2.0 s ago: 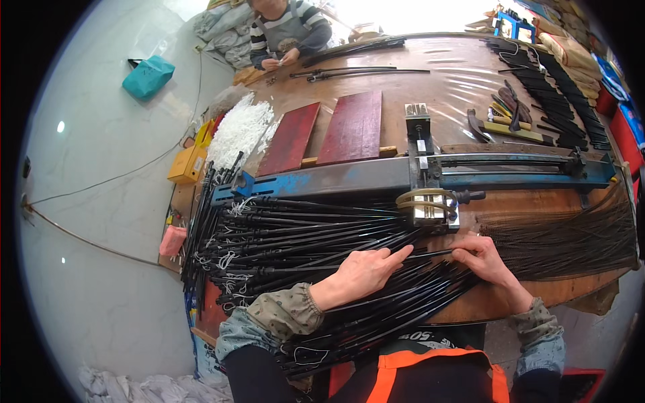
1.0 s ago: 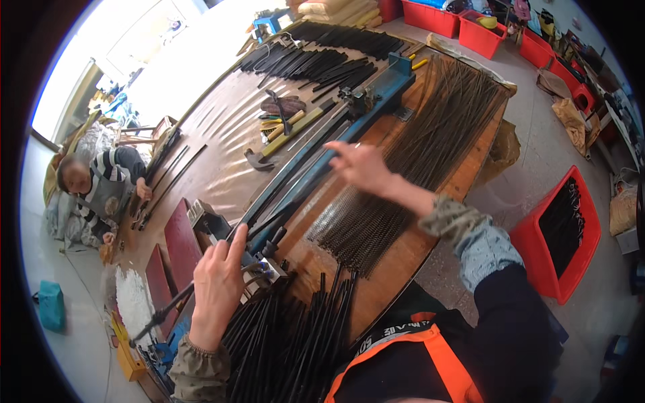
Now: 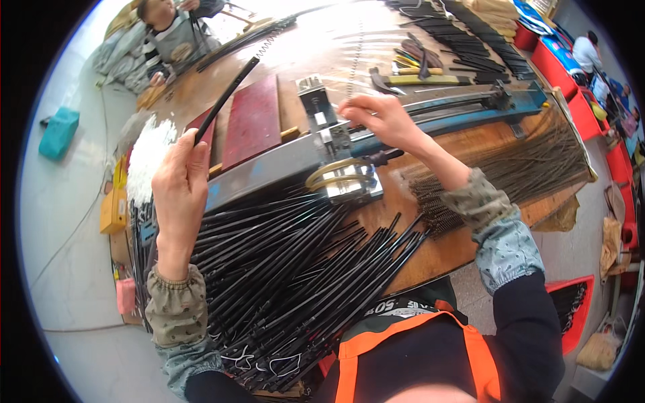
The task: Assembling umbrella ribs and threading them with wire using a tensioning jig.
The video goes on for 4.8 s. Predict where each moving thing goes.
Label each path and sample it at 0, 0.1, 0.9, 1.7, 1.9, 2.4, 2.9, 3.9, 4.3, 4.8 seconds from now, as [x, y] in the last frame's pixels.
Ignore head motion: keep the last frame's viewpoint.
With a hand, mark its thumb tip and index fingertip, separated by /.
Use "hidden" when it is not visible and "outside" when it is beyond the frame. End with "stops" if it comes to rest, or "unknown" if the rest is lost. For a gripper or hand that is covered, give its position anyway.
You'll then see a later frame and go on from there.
black umbrella shaft: [184, 161] [170, 181] [230, 164] [250, 163] [260, 157] [263, 153] [231, 143] hidden hidden hidden
black umbrella shaft: hidden hidden hidden hidden hidden hidden hidden [293, 244] [334, 234] [356, 215]
long coil spring: [341, 8] [308, 13] [421, 99] [403, 112] [373, 115] hidden hidden hidden hidden hidden
long coil spring: hidden hidden hidden hidden hidden hidden hidden [485, 188] [481, 180] [487, 165]
left hand: [199, 147]/[193, 133] [185, 170]/[179, 157] [299, 138]/[296, 136] [302, 141]/[294, 146] [306, 137]/[296, 142] [302, 137]/[295, 139] [286, 189]/[280, 189] [388, 230]/[376, 226] [376, 224]/[373, 217] [396, 209]/[387, 207]
right hand: [345, 115]/[341, 112] [311, 123]/[310, 120] [468, 94]/[469, 92] [443, 121]/[436, 106] [419, 161]/[415, 142] [398, 158]/[396, 147] [427, 174]/[421, 170] [424, 201]/[415, 193] [417, 207]/[413, 186] [437, 201]/[437, 179]

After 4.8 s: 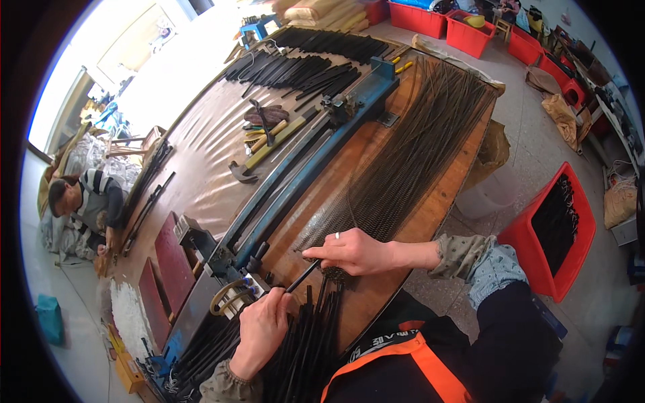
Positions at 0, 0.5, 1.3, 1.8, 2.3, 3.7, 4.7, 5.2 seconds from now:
black umbrella shaft: [257, 322] [266, 328] [218, 300] [192, 318] [135, 332] [178, 310] [188, 304] [192, 298]
long coil spring: [351, 196] [349, 196] [339, 177] [326, 200] [174, 149] [278, 166] [234, 227] hidden
left hand: [289, 296]/[283, 297] [301, 302]/[294, 306] [258, 270]/[255, 248] [215, 298]/[211, 278] [137, 315]/[129, 308] [206, 267]/[201, 270] [207, 268]/[205, 274] [210, 262]/[207, 268]
right hand: [325, 262]/[303, 252] [340, 277]/[313, 265] [290, 226]/[273, 209] [271, 241]/[249, 229] [204, 250]/[205, 248] [309, 132]/[308, 129] [293, 232]/[279, 222] [285, 232]/[284, 226]

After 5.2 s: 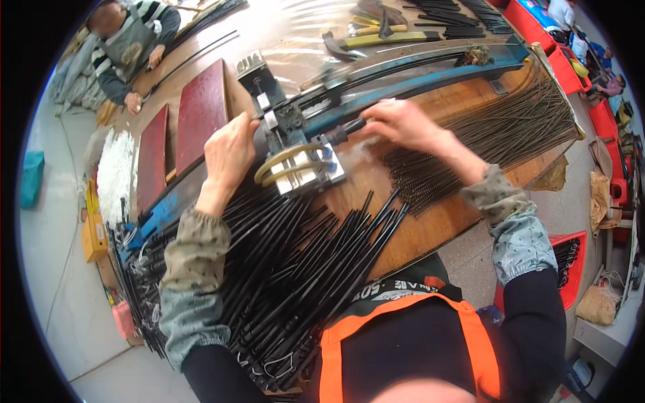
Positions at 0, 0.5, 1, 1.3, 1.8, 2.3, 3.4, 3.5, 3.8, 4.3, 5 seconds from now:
black umbrella shaft: [210, 158] [156, 139] hidden hidden hidden hidden hidden hidden hidden hidden hidden
black umbrella shaft: hidden hidden hidden hidden hidden hidden [276, 269] [278, 266] [293, 252] [296, 144] [291, 116]
long coil spring: hidden hidden hidden hidden [456, 122] [451, 120] [461, 155] [466, 154] [473, 159] [492, 114] [461, 86]
left hand: [256, 122]/[247, 128] [109, 227]/[105, 226] [172, 313]/[165, 321] [163, 312]/[158, 314] [215, 232]/[212, 229] [273, 229]/[265, 230] [290, 266]/[289, 245] [295, 262]/[295, 240] [315, 248]/[319, 229] [340, 142]/[357, 116] [369, 111]/[373, 96]
right hand: [367, 126]/[366, 119] [400, 132]/[399, 127] [395, 126]/[390, 122] [401, 127]/[400, 124] [383, 153]/[383, 148] [376, 161]/[373, 156] [380, 198]/[375, 188] [381, 198]/[375, 188] [403, 196]/[386, 185] [455, 101]/[458, 79] [455, 90]/[461, 68]

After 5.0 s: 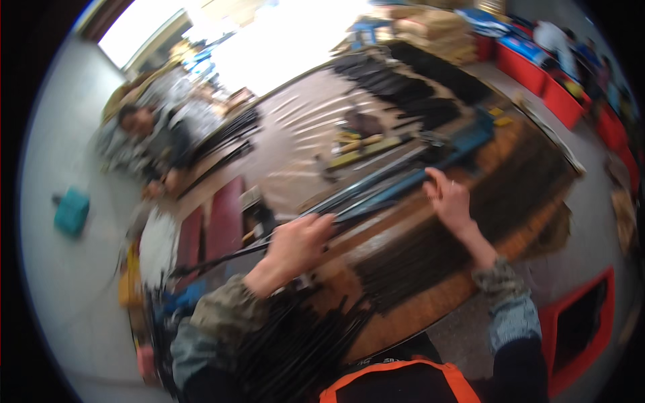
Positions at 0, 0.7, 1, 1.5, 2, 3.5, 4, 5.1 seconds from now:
black umbrella shaft: [274, 245] [224, 279] [163, 272] [170, 301] [208, 272] [231, 259] [192, 260] hidden
long coil spring: [428, 186] [363, 201] [246, 131] [209, 180] [354, 180] hidden hidden hidden
left hand: [333, 236]/[335, 223] [261, 256]/[259, 247] [173, 256]/[168, 248] [175, 292]/[171, 286] [243, 254]/[238, 252] [252, 243]/[250, 237] [230, 275]/[225, 274] [337, 310]/[344, 297]
right hand: [424, 191]/[425, 169] [368, 206]/[362, 190] [308, 209]/[310, 208] [253, 247]/[260, 242] [389, 162]/[390, 160] [334, 253]/[331, 242] [363, 256]/[366, 251] [373, 294]/[367, 285]

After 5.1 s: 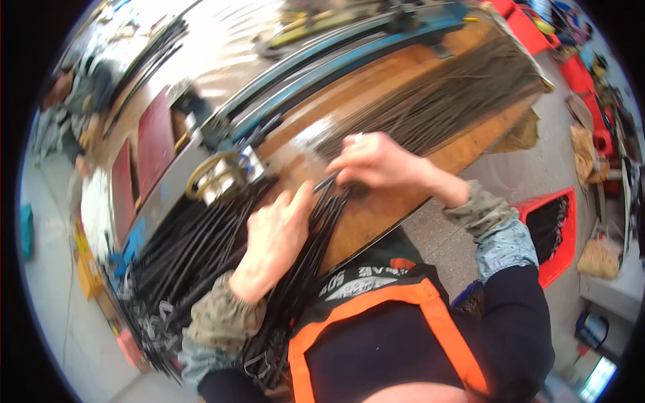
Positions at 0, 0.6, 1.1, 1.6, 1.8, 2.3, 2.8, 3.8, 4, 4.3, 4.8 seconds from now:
black umbrella shaft: [247, 247] [250, 124] [280, 113] [216, 128] [209, 148] [100, 193] [110, 263] [144, 207] [144, 200] [152, 196] [156, 187]
long coil spring: [428, 126] [443, 79] [453, 73] [421, 73] [420, 81] outside [130, 78] [294, 64] [291, 64] [236, 104] hidden
left hand: [298, 209]/[304, 189] [292, 112]/[326, 78] [316, 111]/[330, 86] [252, 121]/[275, 86] [239, 136]/[255, 107] [105, 172]/[100, 165] [110, 251]/[104, 245] [190, 154]/[186, 153] [187, 152]/[185, 149] [186, 152]/[182, 157] [184, 150]/[181, 148]
right hand: [340, 180]/[331, 169] [407, 68]/[405, 56] [453, 49]/[458, 45] [374, 93]/[371, 56] [353, 91]/[343, 68] [294, 71]/[291, 68] [171, 154]/[169, 148] [345, 33]/[352, 32] [349, 39]/[340, 30] [313, 101]/[300, 88] [291, 131]/[286, 117]

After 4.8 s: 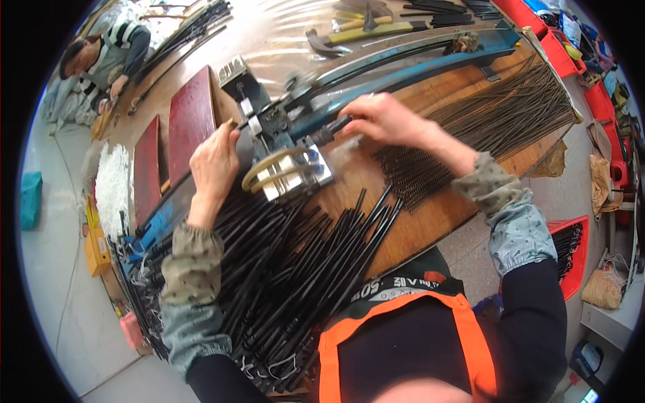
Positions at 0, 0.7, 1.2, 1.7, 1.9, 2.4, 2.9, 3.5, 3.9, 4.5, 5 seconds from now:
black umbrella shaft: [199, 166] [152, 129] hidden hidden hidden hidden hidden hidden hidden hidden hidden
black umbrella shaft: hidden hidden [258, 253] [279, 234] [261, 148] [250, 148] [220, 170] [115, 212] [133, 236] [175, 189] [184, 181]
long coil spring: hidden hidden [454, 150] [461, 146] [453, 84] [447, 101] [439, 94] outside [176, 35] [363, 63] [370, 64]
left hand: [238, 131]/[232, 129] [259, 210]/[245, 212] [327, 223]/[313, 224] [348, 201]/[344, 193] [319, 138]/[341, 101] [310, 133]/[320, 112] [276, 156]/[287, 125] [121, 189]/[111, 175] [138, 222]/[130, 208] [224, 149]/[220, 139] [246, 132]/[237, 136]
right hand: [355, 131]/[352, 117] [375, 152]/[380, 148] [373, 195]/[370, 185] [388, 171]/[381, 158] [445, 99]/[447, 79] [391, 100]/[390, 69] [371, 120]/[361, 97] [250, 90]/[250, 95] [217, 132]/[221, 127] [413, 42]/[414, 40] [419, 49]/[418, 46]

